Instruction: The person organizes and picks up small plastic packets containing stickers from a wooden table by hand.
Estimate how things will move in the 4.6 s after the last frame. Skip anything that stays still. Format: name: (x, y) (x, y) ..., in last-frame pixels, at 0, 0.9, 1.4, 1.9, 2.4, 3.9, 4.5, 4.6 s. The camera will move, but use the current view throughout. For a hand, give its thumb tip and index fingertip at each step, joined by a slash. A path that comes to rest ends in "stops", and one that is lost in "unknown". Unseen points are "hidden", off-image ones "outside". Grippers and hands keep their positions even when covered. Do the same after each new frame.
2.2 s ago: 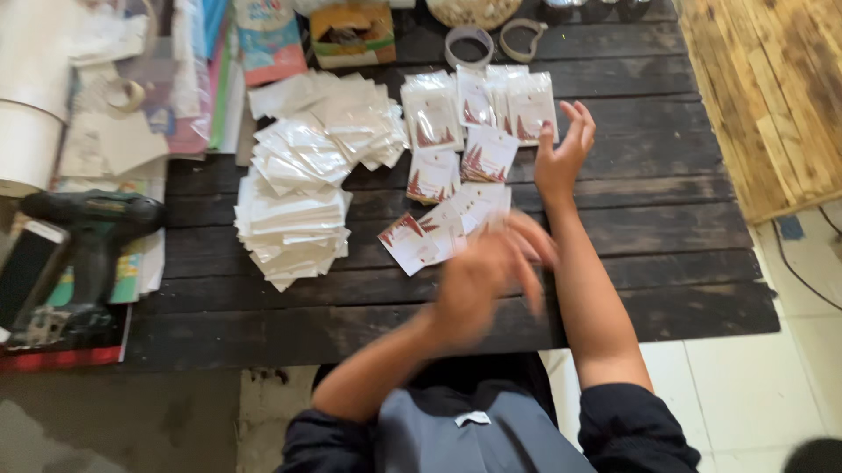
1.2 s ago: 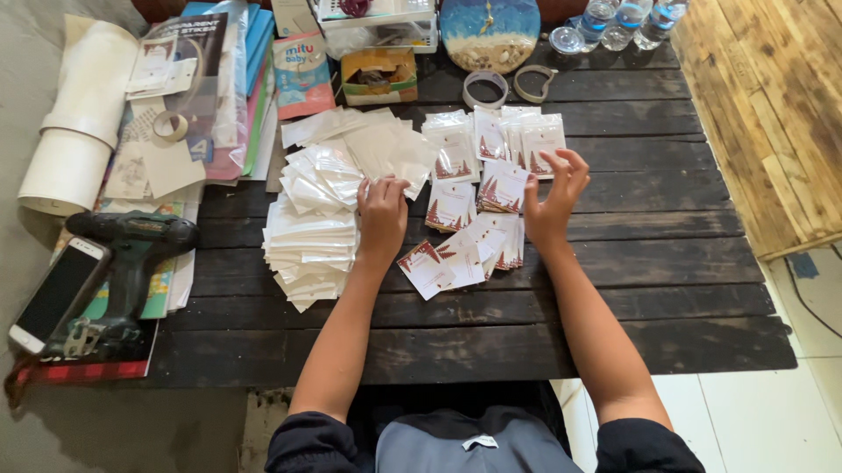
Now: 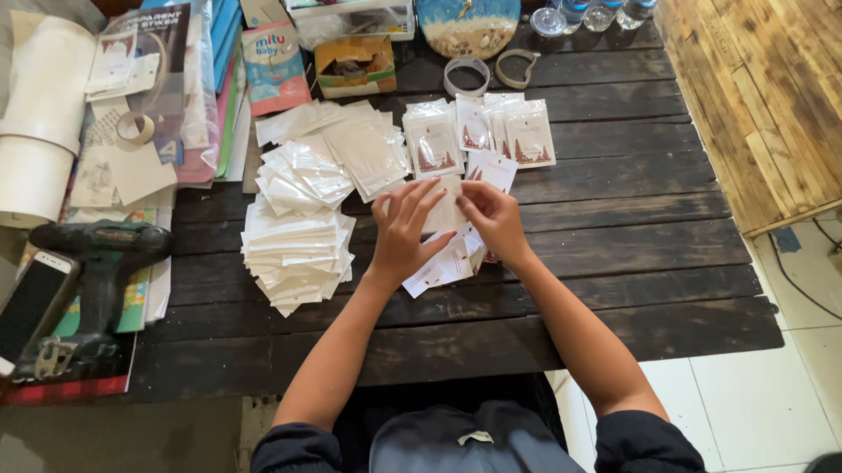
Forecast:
left hand: (457, 229)/(445, 190) (456, 234)/(443, 188) (462, 233)/(441, 193) (453, 231)/(430, 180) (449, 234)/(449, 193) stops
right hand: (459, 199)/(457, 184) (449, 211)/(450, 197) (459, 205)/(452, 205) (465, 202)/(457, 181) (450, 217)/(454, 190) (456, 212)/(441, 216) (466, 220)/(440, 223) (468, 218)/(442, 223)

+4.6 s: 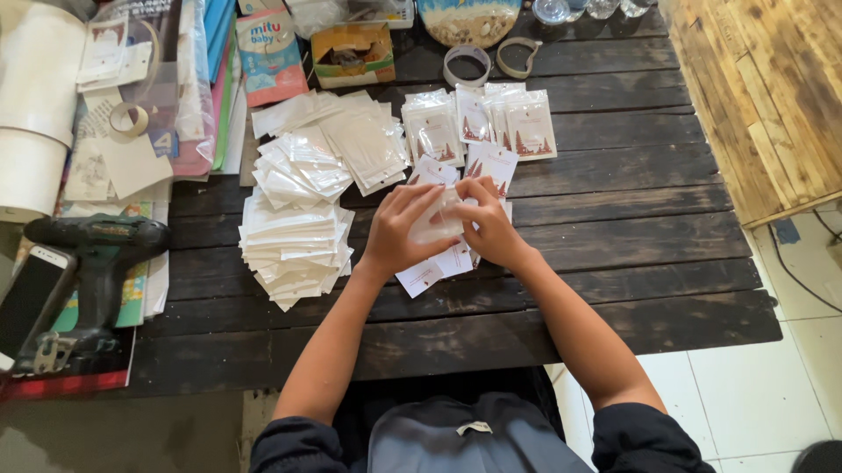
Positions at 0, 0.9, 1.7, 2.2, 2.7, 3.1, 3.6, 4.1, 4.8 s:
clear-front white plastic pouch: (433, 218) (420, 192) (429, 209) (435, 217) (425, 207) (428, 213) (426, 214) (423, 212) (432, 208)
white card with red trees: (491, 166) (489, 171) (487, 166) (470, 180) (487, 174) (473, 181) (471, 182) (464, 187) (443, 202)
left hand: (460, 237)/(444, 187) (439, 214)/(424, 173) (454, 229)/(435, 181) (461, 245)/(449, 194) (454, 230)/(429, 177) (461, 233)/(439, 182) (458, 233)/(440, 185) (456, 227)/(430, 177) (451, 228)/(430, 176)
right hand: (468, 211)/(442, 217) (501, 172)/(522, 182) (492, 161)/(501, 172) (495, 181)/(483, 182) (508, 184)/(490, 153) (486, 190)/(477, 155) (478, 191)/(479, 163) (466, 197)/(471, 165) (449, 220)/(459, 152)

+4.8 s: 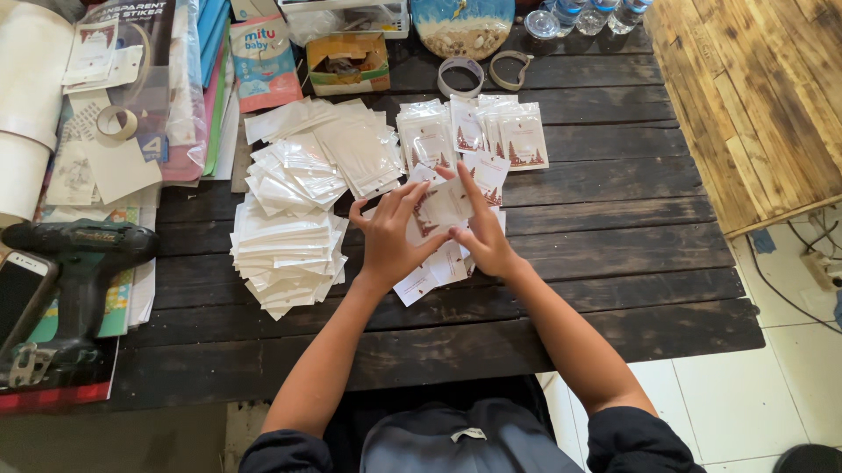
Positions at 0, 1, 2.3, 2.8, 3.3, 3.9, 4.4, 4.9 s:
clear-front white plastic pouch: (429, 215) (427, 218) (451, 220) (449, 228) (451, 226) (453, 222) (436, 207) (442, 203)
white card with red trees: (441, 209) (429, 219) (453, 230) (450, 236) (453, 234) (454, 230) (439, 216) (444, 210)
left hand: (448, 235)/(427, 183) (445, 239)/(449, 202) (441, 218)/(420, 194) (442, 215)/(436, 211) (417, 203)/(427, 200) (432, 213)/(425, 190) (422, 212)/(421, 189) (440, 237)/(425, 183)
right hand: (447, 227)/(457, 160) (444, 221)/(443, 183) (459, 207)/(460, 200) (446, 212)/(451, 213) (466, 193)/(455, 198) (465, 187)/(467, 210) (445, 214)/(450, 185) (448, 211)/(453, 172)

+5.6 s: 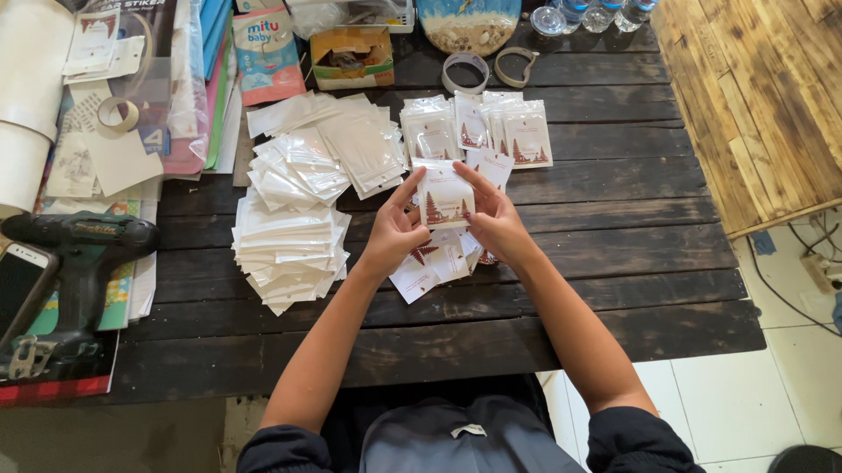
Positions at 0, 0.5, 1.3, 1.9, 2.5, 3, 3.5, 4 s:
clear-front white plastic pouch: (445, 194) (443, 193) (480, 139) (530, 133) (518, 136) stops
white card with red trees: (446, 201) (444, 198) (481, 146) (531, 140) (519, 143) stops
clear-front white plastic pouch: (364, 152) (364, 152) (364, 152) (364, 152) (364, 152) (364, 152) (372, 153) (434, 192)
left hand: (429, 236)/(422, 168) (422, 230)/(418, 170) (403, 205)/(402, 172) (403, 205)/(399, 174) (400, 205)/(404, 177) (377, 202)/(381, 168) (395, 195)/(390, 183) (438, 211)/(432, 194)
right hand: (463, 222)/(457, 165) (463, 221)/(458, 164) (502, 179)/(507, 171) (550, 162)/(559, 149) (542, 162)/(550, 146) (509, 178)/(507, 161) (481, 198)/(469, 189) (464, 200)/(463, 196)

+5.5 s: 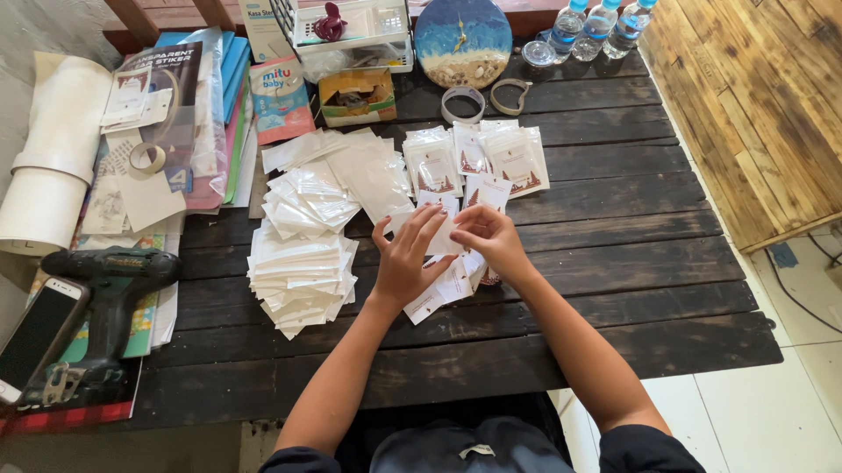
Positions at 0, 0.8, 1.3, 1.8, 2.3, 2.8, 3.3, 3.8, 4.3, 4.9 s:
clear-front white plastic pouch: (434, 230) (437, 243) (439, 249) (434, 243) (432, 239) (430, 239) (430, 237) (438, 247) stops
white card with red trees: (487, 194) (487, 194) (487, 194) (487, 194) (488, 200) (513, 183) (495, 193) (473, 214) (466, 221) (461, 224)
right hand: (450, 236)/(454, 218) (445, 238)/(444, 225) (448, 237)/(449, 231) (485, 207)/(483, 198) (497, 202)/(519, 205) (521, 188)/(527, 193) (512, 192)/(496, 174) (483, 220)/(475, 196) (467, 233)/(476, 205) (455, 239)/(469, 188)

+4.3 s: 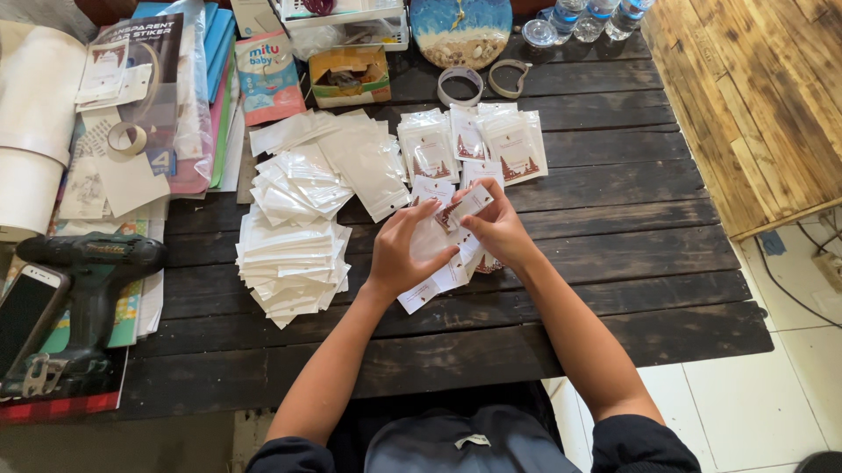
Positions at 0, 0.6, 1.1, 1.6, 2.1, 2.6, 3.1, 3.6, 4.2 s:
clear-front white plastic pouch: (429, 238) (429, 237) (426, 226) (430, 224) (428, 228) (434, 225) (445, 234) (446, 240) (446, 233)
white card with red trees: (463, 208) (458, 211) (431, 224) (430, 225) (425, 229) (433, 230) (446, 244) stops
left hand: (457, 247)/(437, 203) (458, 245)/(438, 203) (451, 238)/(424, 196) (452, 239)/(442, 203) (459, 246)/(456, 218) (456, 243)/(441, 219) (437, 221)/(427, 201) (434, 222)/(425, 210) (424, 213)/(419, 198)
right hand: (463, 219)/(473, 190) (451, 226)/(467, 173) (435, 243)/(433, 187) (448, 219)/(441, 188) (442, 228)/(444, 195) (449, 220)/(438, 204) (457, 211)/(456, 210) (440, 222)/(445, 220) (457, 201)/(443, 213)

